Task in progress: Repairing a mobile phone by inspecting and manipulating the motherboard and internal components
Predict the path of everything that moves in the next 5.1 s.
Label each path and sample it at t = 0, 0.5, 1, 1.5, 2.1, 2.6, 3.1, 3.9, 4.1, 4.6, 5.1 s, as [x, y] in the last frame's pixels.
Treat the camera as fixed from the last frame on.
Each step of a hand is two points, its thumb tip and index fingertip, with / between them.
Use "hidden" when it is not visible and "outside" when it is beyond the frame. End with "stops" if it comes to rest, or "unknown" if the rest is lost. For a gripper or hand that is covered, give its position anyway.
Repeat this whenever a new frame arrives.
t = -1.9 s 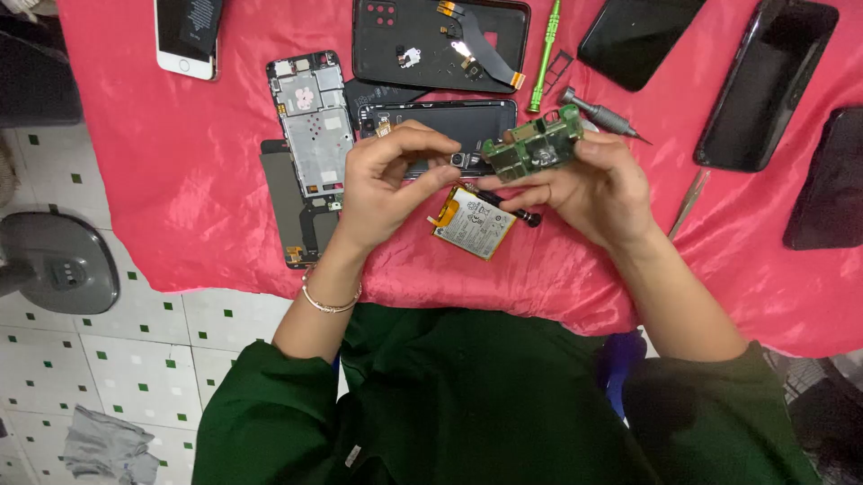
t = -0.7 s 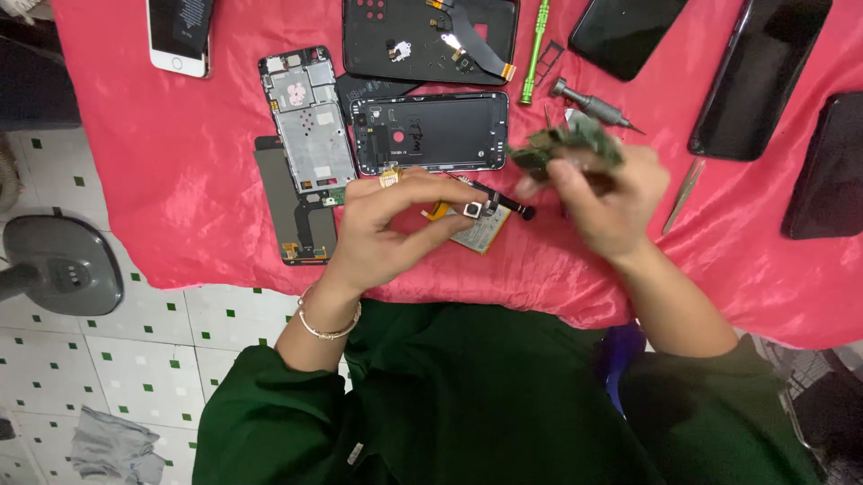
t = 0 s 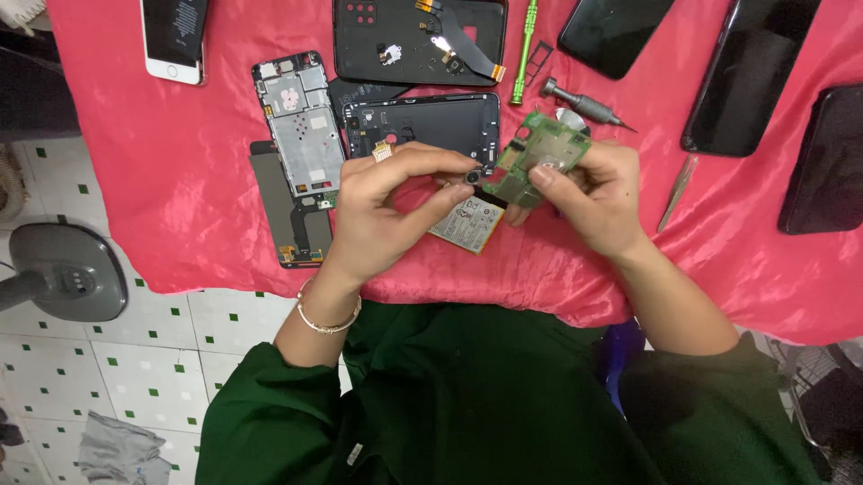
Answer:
green phone motherboard: [537, 159] [528, 183] [525, 186] [526, 191] [519, 195] [522, 192] [517, 192] [512, 203] [523, 201] [665, 281] [704, 272]
small black camera module: [473, 176] [480, 173] [488, 169] [495, 166] [493, 169] [495, 167] [496, 173] hidden hidden hidden hidden
left hand: [470, 189]/[472, 165] [472, 162]/[486, 156] [476, 169]/[496, 166] [476, 182]/[500, 181] [493, 187]/[494, 153] [492, 177]/[495, 147] [488, 178]/[490, 165] [480, 192]/[490, 173] [488, 187]/[497, 154] unknown
right hand: [507, 174]/[509, 172] [499, 199]/[503, 210] [496, 196]/[500, 211] [496, 200]/[501, 215] [492, 207]/[500, 218] [497, 200]/[505, 215] [512, 197]/[516, 207] [504, 211]/[506, 209] [521, 207]/[522, 207] [641, 261]/[610, 268] [647, 161]/[644, 274]

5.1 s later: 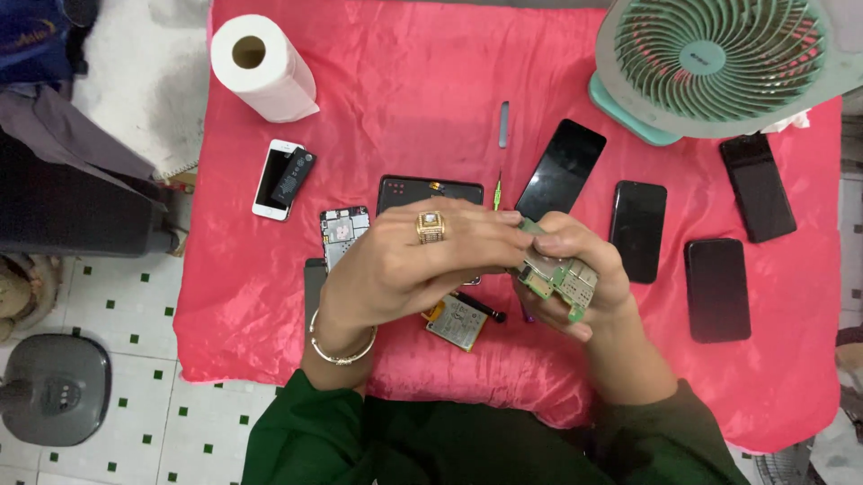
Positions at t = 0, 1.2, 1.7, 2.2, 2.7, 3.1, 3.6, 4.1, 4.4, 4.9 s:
green phone motherboard: [556, 273] [538, 227] [533, 236] [536, 242] [537, 247] [532, 242] [541, 227] [542, 221] [534, 213] [531, 218]
small black camera module: hidden [508, 214] [507, 228] [506, 236] [502, 240] [495, 235] [499, 222] [500, 216] [499, 207] [501, 221]
left hand: [490, 260]/[522, 253] [483, 214]/[503, 200] [490, 224]/[498, 213] [489, 229]/[505, 215] [495, 231]/[502, 225] [488, 231]/[484, 217] [490, 225]/[495, 211] [490, 215]/[499, 202] [486, 211]/[497, 194] [494, 207]/[500, 202]
right hand: [539, 243]/[549, 296] [562, 218]/[532, 222] [556, 224]/[528, 241] [559, 233]/[544, 245] [558, 246]/[555, 247] [553, 240]/[542, 235] [560, 226]/[555, 229] [561, 218]/[557, 220] [550, 206]/[540, 219] [549, 208]/[539, 218]

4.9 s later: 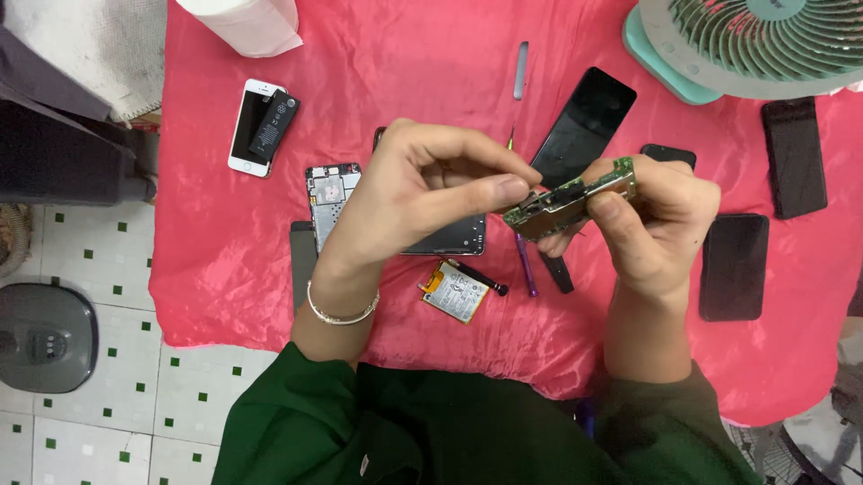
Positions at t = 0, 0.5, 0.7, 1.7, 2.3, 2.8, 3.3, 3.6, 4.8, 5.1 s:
green phone motherboard: [569, 202] [572, 215] [572, 208] [571, 223] [574, 220] [570, 212] [577, 220] [576, 202] [598, 195] [591, 195]
small black camera module: [531, 205] [540, 215] [533, 214] [531, 234] [534, 230] [528, 222] [534, 230] [539, 219] [556, 181] [549, 183]
left hand: [524, 187]/[532, 180] [523, 218]/[536, 206] [524, 216]/[528, 206] [520, 231]/[523, 226] [521, 231]/[524, 221] [515, 218]/[520, 209] [520, 226]/[526, 212] [524, 208]/[523, 199] [534, 182]/[553, 161] [531, 186]/[546, 164]
right hand: [595, 192]/[574, 199] [597, 212]/[568, 194] [593, 204]/[568, 191] [592, 214]/[566, 207] [591, 210]/[565, 203] [590, 204]/[567, 197] [592, 210]/[570, 207] [593, 196]/[568, 194] [626, 191]/[595, 193] [617, 192]/[589, 194]

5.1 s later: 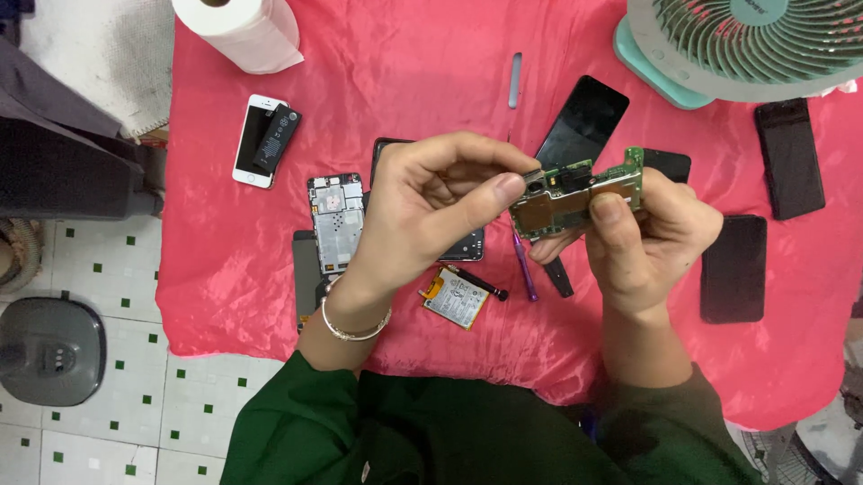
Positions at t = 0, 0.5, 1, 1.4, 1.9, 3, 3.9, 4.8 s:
green phone motherboard: [576, 195] [588, 203] [606, 259] [585, 283] [596, 284] [578, 231] [575, 215] [590, 226]
small black camera module: [534, 185] [537, 203] [566, 254] [548, 294] [561, 287] [538, 225] [540, 202] [546, 237]
left hand: [517, 187]/[531, 167] [526, 205]/[538, 186] [549, 258]/[558, 248] [543, 294]/[538, 291] [531, 304]/[547, 284] [523, 238]/[537, 202] [530, 196]/[548, 180] [532, 219]/[547, 210]
right hand: [600, 191]/[576, 195] [608, 204]/[582, 190] [598, 242]/[578, 228] [564, 294]/[565, 262] [612, 288]/[570, 254] [572, 229]/[582, 232] [576, 204]/[564, 196] [580, 205]/[571, 202]

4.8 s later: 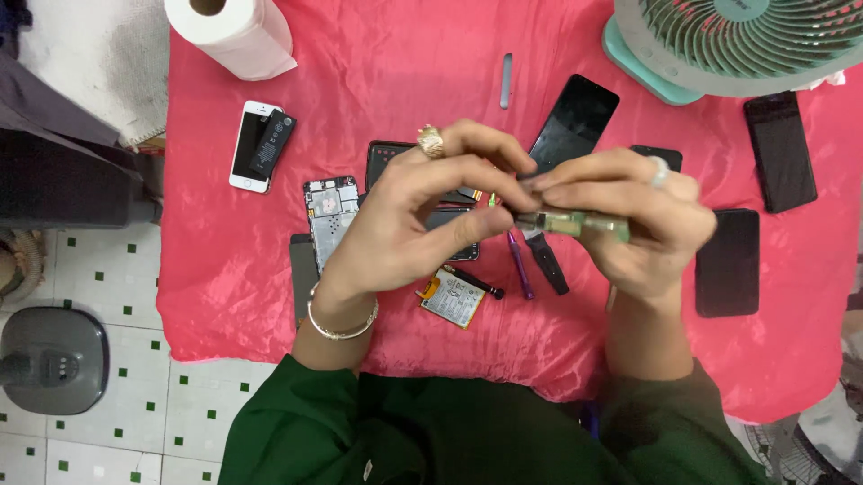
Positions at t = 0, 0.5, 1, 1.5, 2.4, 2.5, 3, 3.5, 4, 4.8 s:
green phone motherboard: [572, 221] [573, 246] [558, 242] [552, 222] [554, 259] [555, 261] [548, 267] [541, 258] [555, 199] [573, 210]
small black camera module: [529, 233] [533, 252] [514, 231] hidden hidden hidden hidden hidden hidden [530, 194]
left hand: [514, 215]/[528, 206] [524, 252]/[529, 217] [519, 252]/[532, 214] [517, 224]/[525, 190] [538, 262]/[548, 235] [542, 259]/[549, 238] [526, 255]/[531, 250] [531, 260]/[531, 245] [526, 258]/[513, 136] [519, 230]/[534, 183]
right hand: [562, 201]/[554, 198] [564, 266]/[588, 228] [579, 240]/[575, 248] [561, 228]/[568, 201] [561, 270]/[557, 241] [561, 270]/[554, 245] [537, 258]/[544, 246] [546, 258]/[543, 242] [546, 183]/[585, 183] [597, 232]/[644, 173]

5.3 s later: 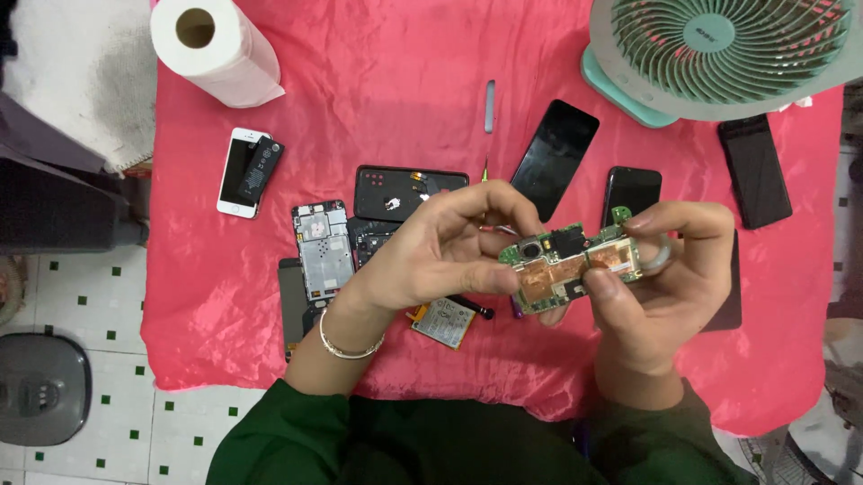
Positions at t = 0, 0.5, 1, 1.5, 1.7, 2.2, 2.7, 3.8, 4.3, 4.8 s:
green phone motherboard: [570, 265] [556, 284] [563, 280] [569, 284] [560, 291] [552, 316] [551, 316] [562, 264] [564, 239] [500, 190]
small black camera module: [530, 251] [515, 284] [523, 277] [540, 278] [542, 292] hidden hidden [536, 241] [537, 212] [475, 164]
left hand: [517, 282]/[532, 234] [502, 321]/[509, 266] [510, 313]/[519, 262] [518, 305]/[536, 265] [527, 309]/[535, 282] [537, 336]/[543, 310] [527, 325]/[540, 312] [511, 235]/[540, 219] [508, 211]/[540, 196] [477, 181]/[480, 168]
right hand: [597, 266]/[649, 232] [586, 285]/[627, 244] [594, 279]/[641, 249] [570, 287]/[602, 251] [558, 294]/[581, 267] [560, 300]/[584, 303] [558, 296]/[571, 301] [546, 254]/[570, 236] [553, 224]/[565, 214] [611, 176]/[606, 155]

